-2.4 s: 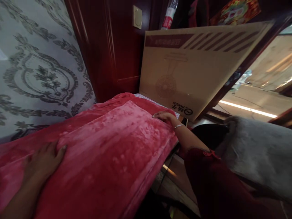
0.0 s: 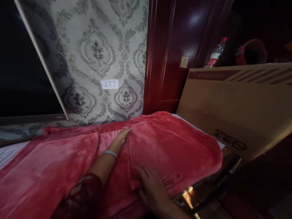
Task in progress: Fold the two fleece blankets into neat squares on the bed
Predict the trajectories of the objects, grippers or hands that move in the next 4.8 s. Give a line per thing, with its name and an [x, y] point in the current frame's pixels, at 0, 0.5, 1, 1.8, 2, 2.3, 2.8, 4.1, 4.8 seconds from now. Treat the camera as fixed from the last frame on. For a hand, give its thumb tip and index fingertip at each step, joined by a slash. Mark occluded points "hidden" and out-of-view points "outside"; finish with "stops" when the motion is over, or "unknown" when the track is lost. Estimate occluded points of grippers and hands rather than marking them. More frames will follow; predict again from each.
red fleece blanket with pink sheen: [107, 173] [95, 182] [97, 183] [88, 178] [92, 179] [94, 181] [93, 178] [91, 179] [99, 174]
left hand: [133, 126]/[134, 130] [117, 127]/[117, 129] [112, 128]/[110, 128] [111, 138]/[107, 130] [113, 147]/[106, 135] [109, 158]/[110, 140] [108, 183]/[107, 158] [107, 139]/[106, 132] [123, 134]/[120, 127]
right hand: [144, 190]/[133, 170] [128, 194]/[115, 184] [114, 210]/[101, 201] [151, 194]/[143, 182] [170, 185]/[172, 168] [168, 183]/[163, 164] [171, 186]/[163, 166] [170, 189]/[159, 173] [152, 160]/[148, 147]

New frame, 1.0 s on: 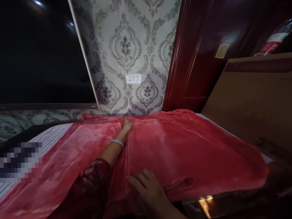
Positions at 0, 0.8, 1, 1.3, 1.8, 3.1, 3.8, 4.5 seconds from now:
red fleece blanket with pink sheen: [121, 163] [113, 157] [119, 158] [119, 161] [119, 158] [117, 158] [123, 156] [118, 152]
left hand: [133, 119]/[131, 118] [132, 127]/[129, 120] [134, 135]/[128, 124] [131, 145]/[131, 129] [131, 165]/[129, 144] [128, 128]/[127, 122] [143, 126]/[140, 119] [142, 130]/[133, 124]
right hand: [136, 188]/[127, 178] [172, 184]/[166, 172] [192, 182]/[196, 166] [189, 180]/[184, 161] [191, 183]/[184, 162] [190, 186]/[179, 168] [173, 154]/[169, 141] [148, 134]/[150, 126]

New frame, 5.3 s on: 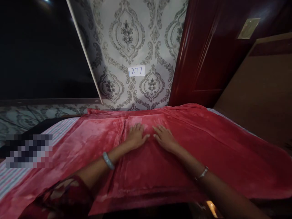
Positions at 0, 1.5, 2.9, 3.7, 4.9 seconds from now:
left hand: [146, 135]/[143, 125] [138, 181]/[134, 160] [85, 127]/[84, 130] unknown
right hand: [154, 135]/[152, 128] [157, 174]/[152, 160] [119, 130]/[118, 125] [117, 131]/[117, 126] [106, 156]/[110, 139]

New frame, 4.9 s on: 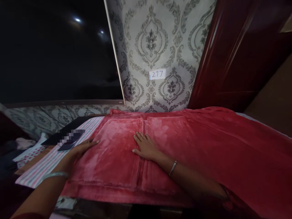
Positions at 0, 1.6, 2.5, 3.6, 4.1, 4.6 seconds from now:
red fleece blanket with pink sheen: [137, 152] [130, 152] [162, 148] [172, 147] [170, 144] [164, 111]
left hand: [102, 139]/[100, 140] [101, 120]/[104, 116] [173, 119]/[171, 114] [183, 118]/[180, 115] [178, 99]/[173, 99] unknown
right hand: [131, 151]/[133, 136] [133, 126]/[137, 122] [199, 167]/[191, 148] [211, 178]/[212, 163] [217, 170]/[219, 151] [220, 95]/[215, 78]

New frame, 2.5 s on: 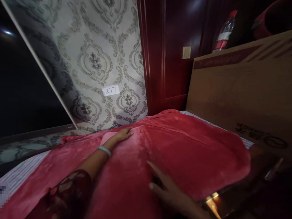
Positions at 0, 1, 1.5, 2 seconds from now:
red fleece blanket with pink sheen: [121, 173] [135, 165] [128, 165] [114, 131]
left hand: [133, 134]/[133, 129] [143, 129]/[142, 127] [131, 114]/[128, 114] unknown
right hand: [149, 184]/[147, 162] [168, 186]/[170, 168] [165, 178]/[168, 156] [152, 109]/[146, 96]

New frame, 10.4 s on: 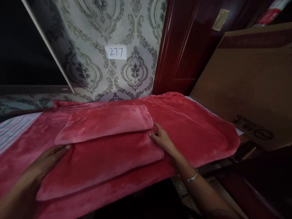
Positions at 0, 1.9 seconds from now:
right hand: [150, 134]/[151, 125] [164, 154]/[165, 154]

